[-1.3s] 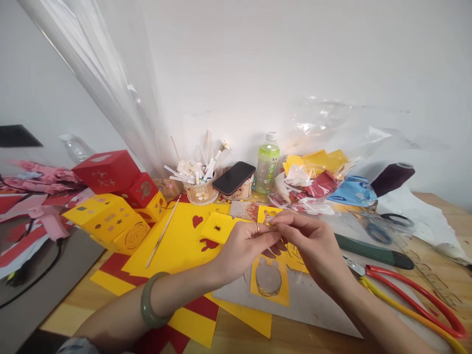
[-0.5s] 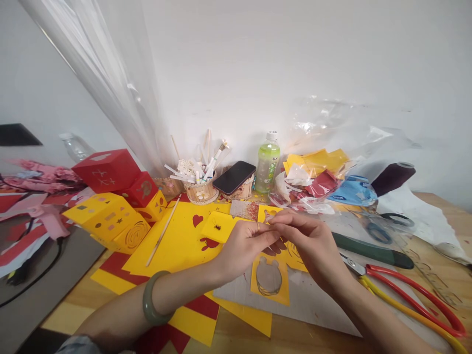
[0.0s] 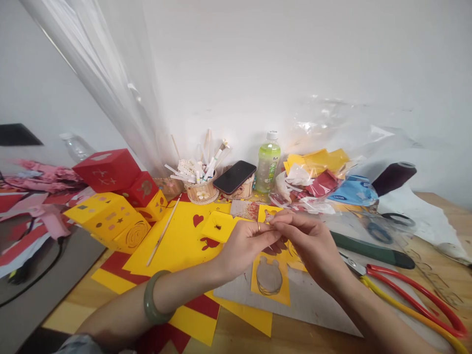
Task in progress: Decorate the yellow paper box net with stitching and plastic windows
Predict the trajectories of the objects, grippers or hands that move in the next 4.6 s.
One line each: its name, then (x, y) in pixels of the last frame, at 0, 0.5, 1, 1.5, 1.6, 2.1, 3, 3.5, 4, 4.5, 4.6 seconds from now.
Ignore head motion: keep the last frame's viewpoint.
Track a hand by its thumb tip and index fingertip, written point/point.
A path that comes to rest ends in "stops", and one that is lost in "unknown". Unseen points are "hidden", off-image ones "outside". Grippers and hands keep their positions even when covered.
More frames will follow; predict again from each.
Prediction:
small clear plastic window square: (271, 234) (272, 234) (272, 233) (272, 234) (272, 234) (272, 232) (272, 228) (269, 226) (253, 207) (262, 209) (261, 209)
thin clear protective film: hidden hidden hidden hidden hidden hidden (276, 224) (275, 223) (337, 209) (337, 109) (328, 120)
left hand: (287, 230)/(286, 245) (287, 230)/(285, 245) (286, 230)/(285, 243) (287, 231)/(285, 245) (287, 231)/(285, 245) (288, 230)/(286, 244) (262, 224)/(277, 210) (273, 218)/(281, 219) (251, 197)/(256, 199) stops
right hand: (273, 222)/(271, 226) (274, 223)/(271, 226) (274, 223)/(270, 224) (274, 223)/(270, 224) (274, 223)/(270, 224) (274, 224)/(270, 226) (274, 222)/(272, 229) (275, 225)/(274, 231) (351, 207)/(351, 212) (354, 95)/(346, 100) (339, 109)/(335, 116)

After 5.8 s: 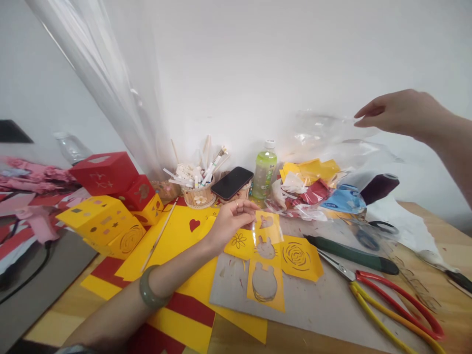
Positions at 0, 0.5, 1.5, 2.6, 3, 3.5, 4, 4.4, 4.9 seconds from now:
small clear plastic window square: (265, 228) (265, 226) (266, 242) (266, 243) (266, 244) (266, 244) stops
left hand: (256, 216)/(258, 210) (256, 216)/(260, 210) (258, 231)/(256, 229) (258, 235)/(256, 233) stops
right hand: (356, 122)/(357, 124) (389, 80)/(375, 111) (274, 231)/(276, 236) (275, 236)/(276, 243) (277, 237)/(277, 243) (278, 238)/(278, 242) (278, 238)/(278, 243) (279, 240)/(279, 245) (280, 241)/(277, 238)

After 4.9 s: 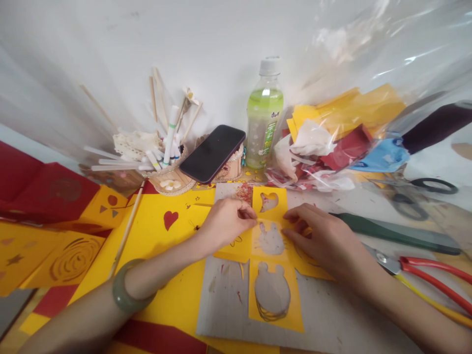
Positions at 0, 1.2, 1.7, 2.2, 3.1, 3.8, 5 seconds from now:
yellow paper box net with cut-outs: (268, 243) (268, 243) (269, 251) (294, 242) (330, 295) (349, 313) hidden
small clear plastic window square: (270, 241) (272, 241) (274, 251) (310, 238) (348, 290) (377, 309) hidden
left hand: (255, 222)/(255, 221) (242, 219)/(248, 209) (245, 223)/(249, 227) (253, 217)/(241, 213) (341, 303)/(336, 267) (390, 344)/(374, 285) unknown
right hand: (290, 227)/(286, 223) (300, 257)/(287, 243) (332, 239)/(321, 216) unknown

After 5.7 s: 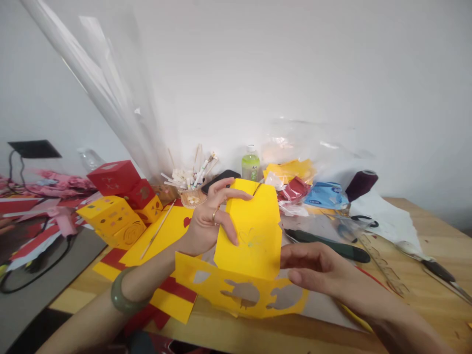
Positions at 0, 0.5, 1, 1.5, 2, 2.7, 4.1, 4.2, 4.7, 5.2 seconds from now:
yellow paper box net with cut-outs: (247, 265) (256, 252) (256, 255) (253, 251) (252, 252) (251, 257) (251, 270) (250, 270) (251, 277) (252, 282)
left hand: (249, 231)/(236, 249) (226, 206)/(246, 205) (251, 254)/(257, 228) (251, 247)/(258, 228) (249, 247)/(258, 232) (251, 250)/(258, 236) (263, 233)/(268, 222) (261, 234)/(268, 224) (262, 237)/(269, 225) (263, 242)/(270, 229)
right hand: (283, 279)/(260, 262) (278, 248)/(270, 248) (276, 248)/(267, 244) (274, 243)/(262, 234) (273, 243)/(264, 208) (273, 253)/(258, 229) (272, 263)/(252, 225) (271, 263)/(253, 223) (269, 262)/(254, 223) (265, 259)/(252, 229)

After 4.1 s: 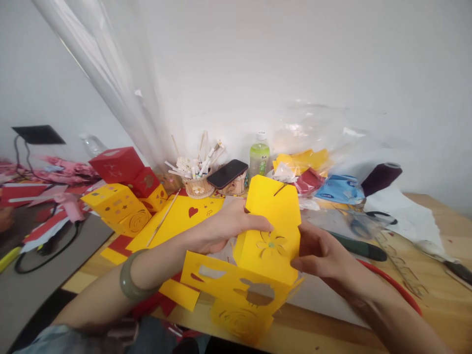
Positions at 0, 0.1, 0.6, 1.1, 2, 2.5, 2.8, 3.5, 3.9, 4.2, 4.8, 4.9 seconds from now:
yellow paper box net with cut-outs: (264, 267) (264, 268) (264, 275) (266, 281) (266, 282) (267, 284) (267, 278) (265, 265) (265, 260) (260, 261) (262, 265) (263, 266)
left hand: (280, 229)/(284, 217) (277, 231)/(283, 219) (278, 233)/(284, 221) (279, 240)/(287, 225) (276, 243)/(284, 229) (279, 245)/(287, 235) (279, 241)/(287, 228) (278, 223)/(279, 216) (276, 219)/(279, 211) (274, 220)/(276, 206) stops
right hand: (288, 262)/(265, 219) (287, 262)/(265, 217) (285, 261)/(267, 218) (280, 257)/(264, 223) (284, 257)/(264, 227) (284, 253)/(268, 234) (286, 238)/(274, 228) (279, 250)/(283, 250) (277, 246)/(282, 244) (272, 239)/(274, 229) (279, 231)/(279, 231) (284, 233)/(282, 228)

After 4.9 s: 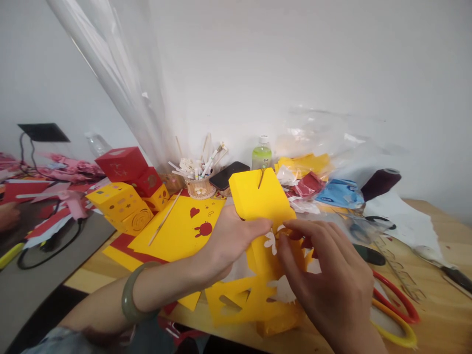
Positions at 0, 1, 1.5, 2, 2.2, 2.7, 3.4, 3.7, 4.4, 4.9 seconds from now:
yellow paper box net with cut-outs: (265, 265) (268, 255) (266, 257) (269, 256) (269, 255) (268, 258) (274, 264) (274, 256) (274, 253) (294, 171)
left hand: (278, 222)/(279, 207) (273, 218)/(274, 204) (277, 220)/(280, 205) (278, 222)/(280, 212) (276, 218)/(280, 215) (278, 223)/(281, 212) (285, 214)/(286, 210) (285, 225)/(285, 218) (273, 208)/(276, 209) (268, 180)/(272, 170)
right hand: (286, 235)/(284, 230) (300, 251)/(299, 241) (302, 247)/(289, 233) (303, 238)/(296, 220) (298, 239)/(296, 229) (299, 244)/(298, 244) (304, 238)/(304, 233) (302, 236)/(300, 234) (305, 235)/(303, 235) (354, 232)/(351, 223)

